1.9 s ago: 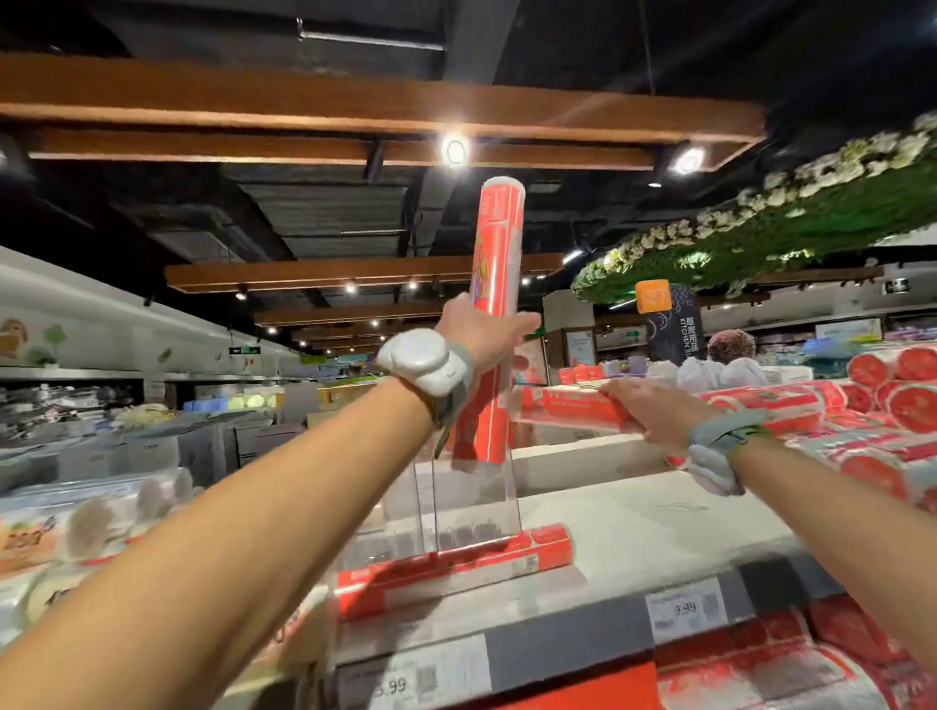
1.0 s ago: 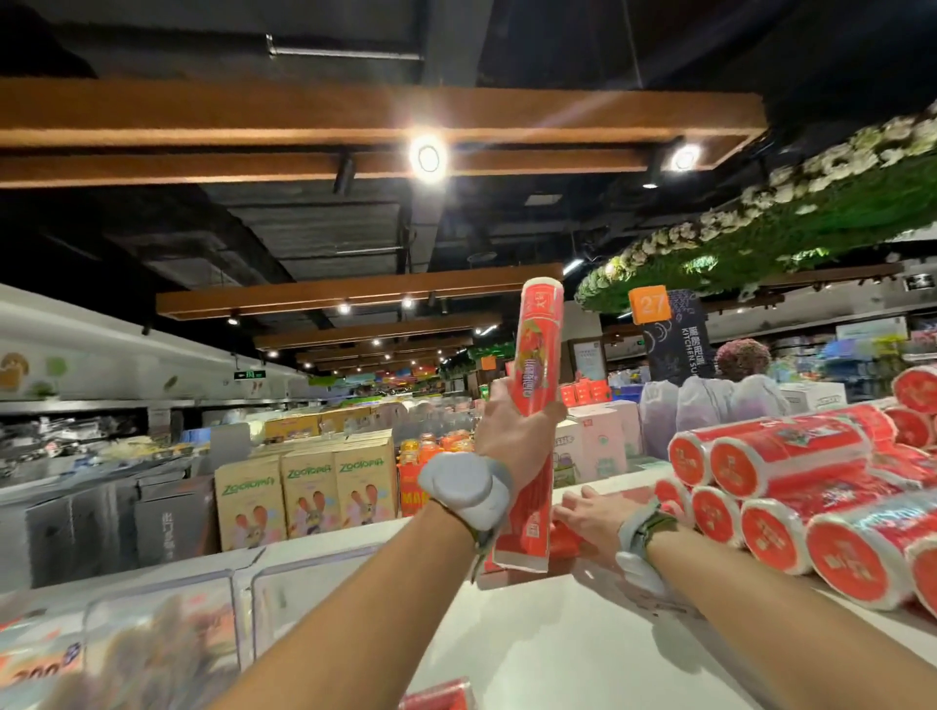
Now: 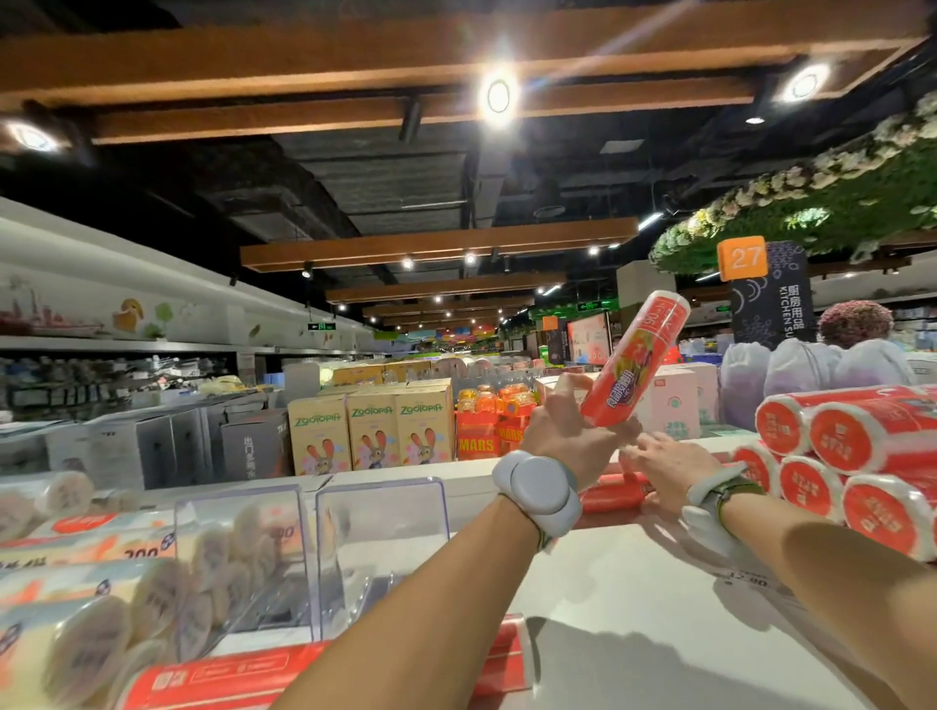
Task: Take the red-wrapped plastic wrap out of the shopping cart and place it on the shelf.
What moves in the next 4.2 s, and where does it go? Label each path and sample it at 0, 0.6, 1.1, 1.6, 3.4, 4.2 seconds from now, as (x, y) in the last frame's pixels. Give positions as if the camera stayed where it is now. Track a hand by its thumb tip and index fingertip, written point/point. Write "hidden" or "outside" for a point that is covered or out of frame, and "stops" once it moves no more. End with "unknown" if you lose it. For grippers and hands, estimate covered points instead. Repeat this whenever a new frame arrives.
red plastic wrap roll: (608, 403) (594, 417) (600, 432) (621, 472) (629, 503) (548, 576)
red plastic wrap roll: (612, 492) (613, 494) (631, 489) stops
left hand: (639, 420)/(600, 383) (623, 431)/(586, 396) (619, 467)/(587, 423) (634, 502)/(606, 454) (565, 508)/(545, 480) outside
right hand: (642, 493)/(620, 460) (642, 493)/(623, 460) (676, 403)/(673, 376) (647, 475)/(611, 426) (718, 509)/(675, 463) outside

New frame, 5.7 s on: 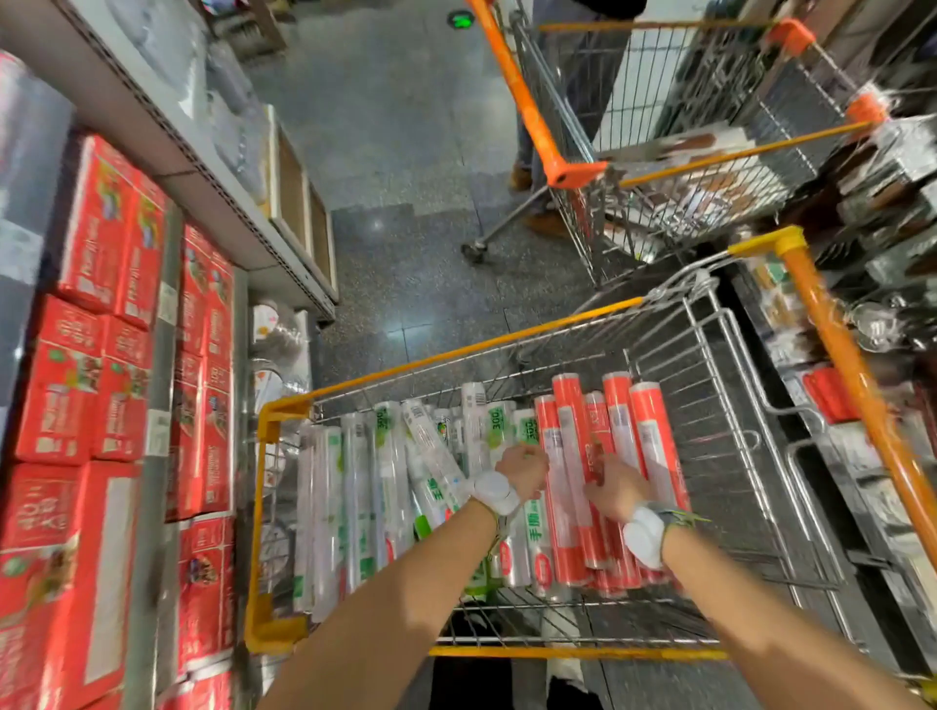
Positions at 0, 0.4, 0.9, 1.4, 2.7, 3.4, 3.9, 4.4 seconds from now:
red plastic wrap roll: (581, 468) (579, 466) (548, 443) (494, 389) hidden hidden hidden hidden
left hand: (539, 460)/(546, 459) (541, 465)/(540, 463) (537, 469)/(531, 455) (471, 517)/(421, 463) unknown
right hand: (586, 482)/(595, 467) (567, 481)/(596, 466) (534, 444)/(537, 439) (479, 396)/(481, 387) unknown

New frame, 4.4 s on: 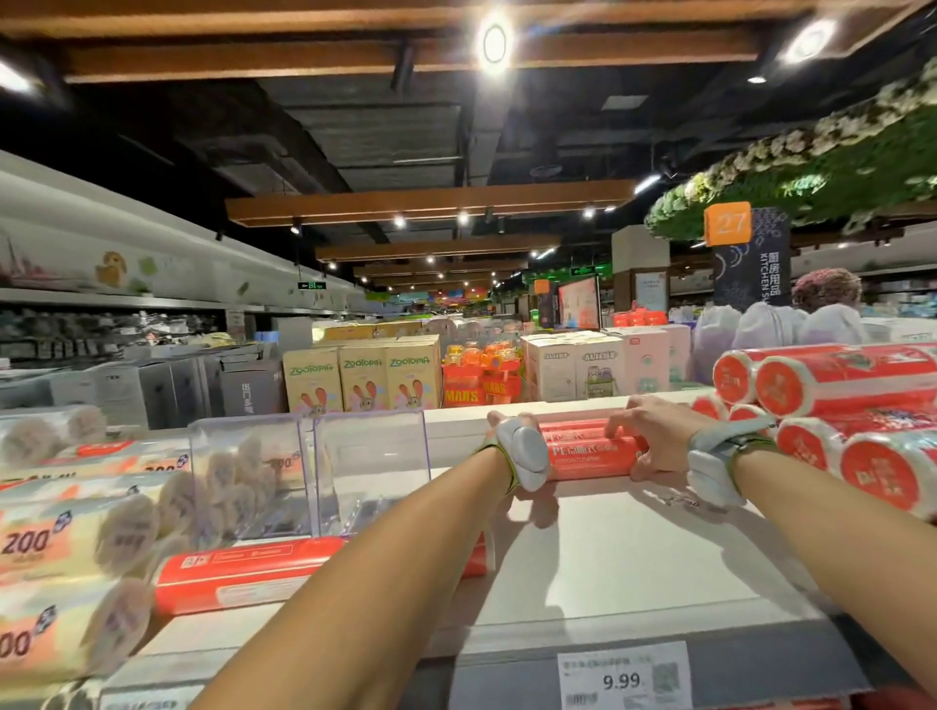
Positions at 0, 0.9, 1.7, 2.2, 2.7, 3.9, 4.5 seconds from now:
red plastic wrap roll: (583, 458) (616, 458) stops
left hand: (538, 451)/(531, 429) (556, 439)/(544, 417) outside unknown
right hand: (629, 473)/(603, 432) (633, 432)/(618, 399) outside unknown

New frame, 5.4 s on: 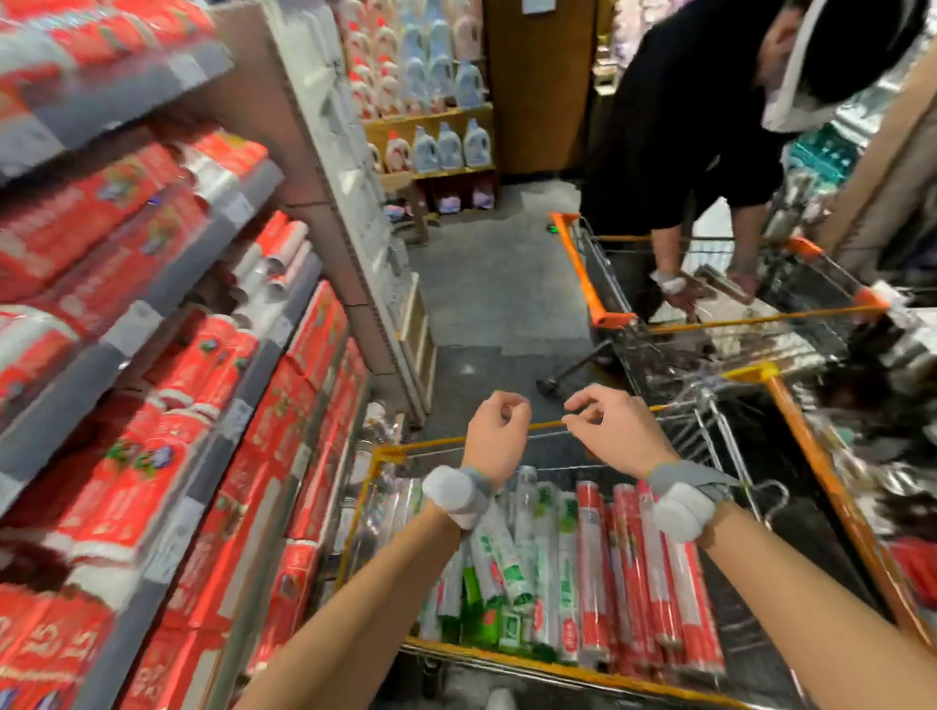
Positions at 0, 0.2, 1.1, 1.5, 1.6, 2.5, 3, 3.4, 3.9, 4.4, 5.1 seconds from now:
red plastic wrap roll: (593, 571) (593, 571) (597, 563) (571, 554) (565, 543) (540, 536) (488, 509) (400, 476) (207, 560) outside hidden
red plastic wrap roll: (632, 571) (632, 571) (632, 571) (636, 577) (634, 576) (631, 570) (564, 495) (498, 436) (352, 394) outside outside
left hand: (529, 404)/(530, 408) (552, 437)/(551, 441) (617, 549)/(582, 540) (590, 528)/(580, 520) (590, 516)/(581, 509) (560, 536)/(561, 515) (520, 516)/(515, 490) (444, 462)/(423, 448) (245, 471)/(187, 478) outside unknown
right hand: (564, 420)/(568, 417) (608, 456)/(607, 455) (623, 545)/(639, 545) (632, 497)/(632, 486) (628, 492)/(629, 482) (584, 498)/(598, 489) (589, 405)/(606, 421) (548, 349)/(545, 379) (406, 286)/(412, 317) (83, 154)/(106, 140) outside

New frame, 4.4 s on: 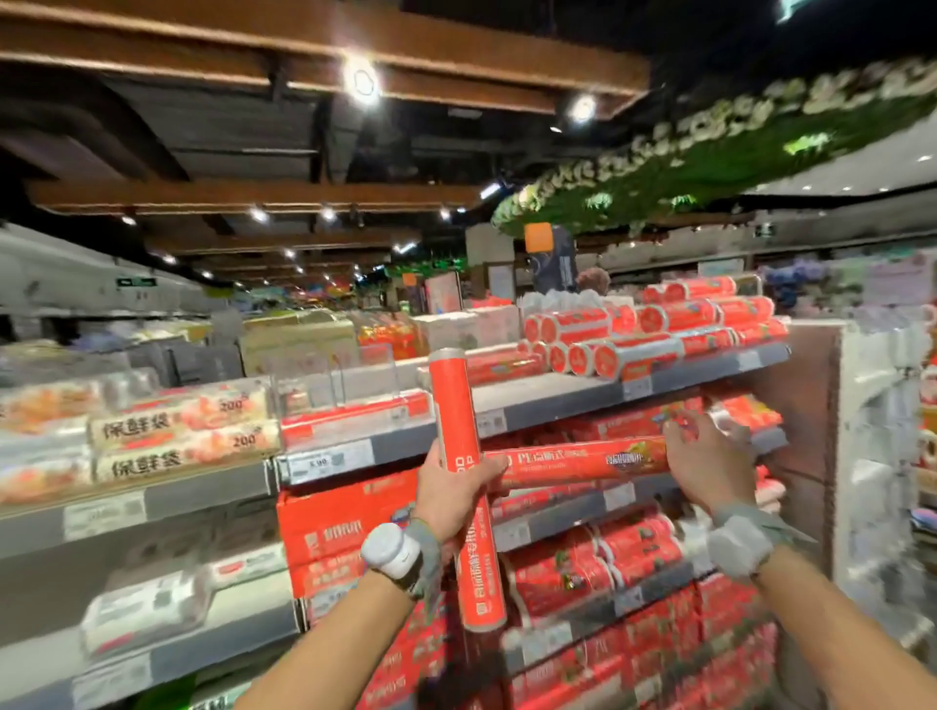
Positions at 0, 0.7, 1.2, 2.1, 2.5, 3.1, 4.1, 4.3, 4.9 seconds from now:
red plastic wrap roll: (467, 490) (405, 368) (418, 316) (436, 325) (436, 326) (441, 337) (492, 336) (501, 341) (502, 365)
red plastic wrap roll: (593, 461) (479, 346) (468, 343) (466, 372) (469, 373) (470, 373) (489, 354) stops
left hand: (505, 468)/(477, 455) (435, 339)/(410, 326) (443, 287)/(422, 283) (458, 302)/(441, 295) (459, 305)/(444, 298) (467, 311)/(443, 309) (481, 338)/(470, 331) (489, 353)/(474, 335) (483, 376)/(473, 359)
right hand: (668, 424)/(678, 415) (512, 357)/(488, 322) (495, 348)/(475, 330) (494, 375)/(475, 360) (498, 366)/(480, 358) (497, 368)/(479, 355) (529, 306)/(535, 315) (537, 311)/(543, 324) (532, 335)/(538, 351)

